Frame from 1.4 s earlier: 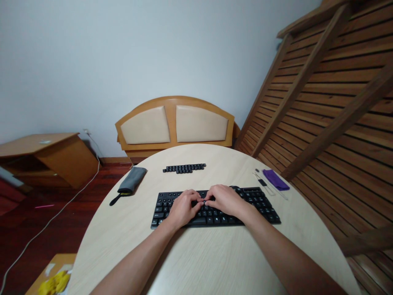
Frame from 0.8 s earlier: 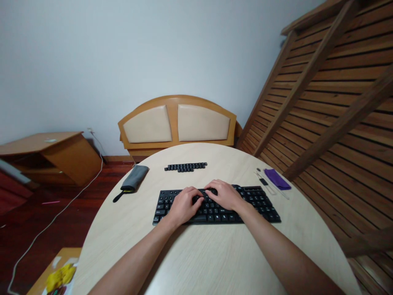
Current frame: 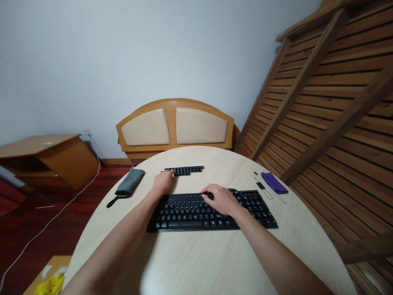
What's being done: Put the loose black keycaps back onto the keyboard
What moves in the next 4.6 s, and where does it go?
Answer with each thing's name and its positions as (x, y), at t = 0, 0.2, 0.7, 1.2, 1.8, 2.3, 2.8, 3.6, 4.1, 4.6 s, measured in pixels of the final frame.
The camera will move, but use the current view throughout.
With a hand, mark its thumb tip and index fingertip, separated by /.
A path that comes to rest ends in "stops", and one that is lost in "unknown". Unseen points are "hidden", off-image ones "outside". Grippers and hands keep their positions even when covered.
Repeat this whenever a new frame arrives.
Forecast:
black keycap: (175, 174) (172, 177) (174, 203) (174, 205) (176, 205) (176, 205) (176, 206) hidden hidden hidden
left hand: (174, 177)/(175, 174) (172, 179)/(173, 179) (175, 204)/(176, 203) (174, 206)/(176, 205) (175, 206)/(177, 207) (174, 206)/(178, 209) (177, 212)/(179, 207) (185, 210)/(182, 194) stops
right hand: (204, 195)/(201, 195) (204, 196)/(201, 195) (204, 195)/(201, 195) (204, 195)/(201, 195) (204, 195)/(202, 195) (204, 195)/(201, 195) (204, 195)/(201, 195) (204, 195)/(202, 195) (193, 181)/(190, 174) (194, 181)/(193, 180)

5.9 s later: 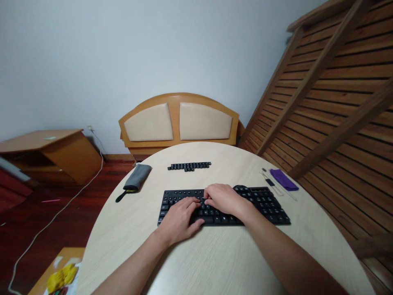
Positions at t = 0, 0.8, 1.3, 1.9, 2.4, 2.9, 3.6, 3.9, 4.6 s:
black keycap: (193, 170) (193, 170) (193, 170) (193, 169) (200, 180) (201, 197) (201, 199) (201, 200) hidden
right hand: (207, 201)/(206, 200) (208, 198)/(208, 203) (206, 198)/(204, 196) (195, 176)/(192, 167) (201, 182)/(201, 180) (202, 199)/(201, 196) (202, 202)/(201, 199) (203, 200)/(201, 199) (206, 206)/(200, 196)

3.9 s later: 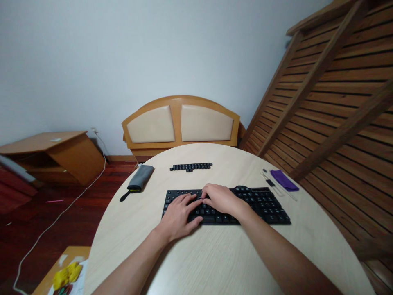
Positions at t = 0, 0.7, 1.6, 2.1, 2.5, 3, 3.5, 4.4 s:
black keycap: (188, 170) (188, 170) (188, 170) (188, 170) (188, 171) (184, 175) (194, 201) (193, 202)
left hand: (201, 219)/(203, 201) (201, 218)/(203, 201) (201, 216)/(198, 198) (193, 195)/(191, 188) (186, 175)/(186, 169) (184, 177)/(184, 176) (192, 204)/(194, 200) (191, 203)/(194, 199)
right hand: (204, 200)/(203, 199) (207, 205)/(201, 196) (215, 209)/(215, 194) stops

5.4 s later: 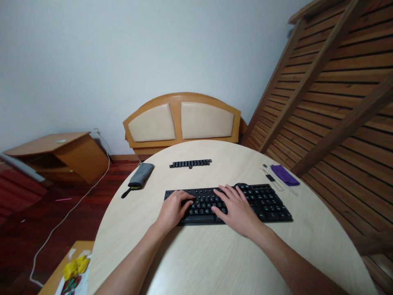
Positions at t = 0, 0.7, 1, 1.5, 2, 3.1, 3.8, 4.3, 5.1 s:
black keycap: (190, 167) (190, 167) (190, 167) (191, 167) (190, 172) (195, 198) (195, 200) (195, 201) (196, 203)
left hand: (192, 201)/(195, 199) (192, 201)/(194, 202) (190, 194)/(193, 195) (189, 175)/(190, 165) (189, 174)/(189, 169) (195, 201)/(196, 199) (194, 202)/(196, 200) (194, 203)/(197, 200) (196, 205)/(198, 204)
right hand: (214, 206)/(214, 191) (214, 206)/(214, 191) (214, 206)/(213, 191) (214, 207)/(214, 192) (214, 207)/(214, 191) (214, 207)/(214, 191) (214, 208)/(214, 195) (214, 208)/(213, 195) (204, 225)/(197, 206)

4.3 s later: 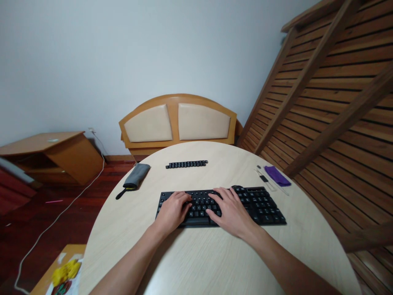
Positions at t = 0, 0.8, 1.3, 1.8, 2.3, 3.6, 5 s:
black keycap: (204, 164) (204, 164) (204, 164) (204, 164) (204, 164) (210, 179) (211, 188)
left hand: (190, 203)/(192, 201) (191, 205)/(193, 204) (191, 205)/(193, 204) (191, 205)/(194, 205) (191, 202)/(189, 187) (195, 205)/(193, 189) (199, 209)/(204, 200)
right hand: (210, 208)/(209, 196) (199, 225)/(192, 206) (199, 227)/(193, 206) (199, 227)/(193, 207) (193, 214)/(190, 199) (211, 181)/(210, 182) (213, 190)/(210, 189)

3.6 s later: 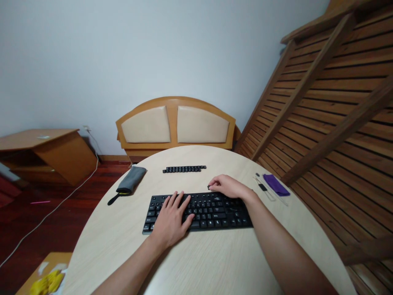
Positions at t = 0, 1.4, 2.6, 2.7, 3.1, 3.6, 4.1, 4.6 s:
black keycap: (209, 187) (210, 196) (210, 198) (210, 198) (208, 199) hidden hidden hidden
black keycap: (200, 170) (200, 170) (200, 170) (200, 170) (200, 170) (201, 169) (203, 179) (206, 188)
left hand: (192, 213)/(191, 196) (197, 219)/(202, 209) (197, 220)/(202, 209) (197, 220)/(202, 209) (198, 221)/(202, 204) unknown
right hand: (210, 188)/(209, 189) (212, 198)/(209, 196) (212, 197)/(212, 200) (212, 198)/(212, 200) (206, 189)/(208, 193) (201, 177)/(200, 167) (205, 181)/(204, 179) (207, 188)/(206, 189)

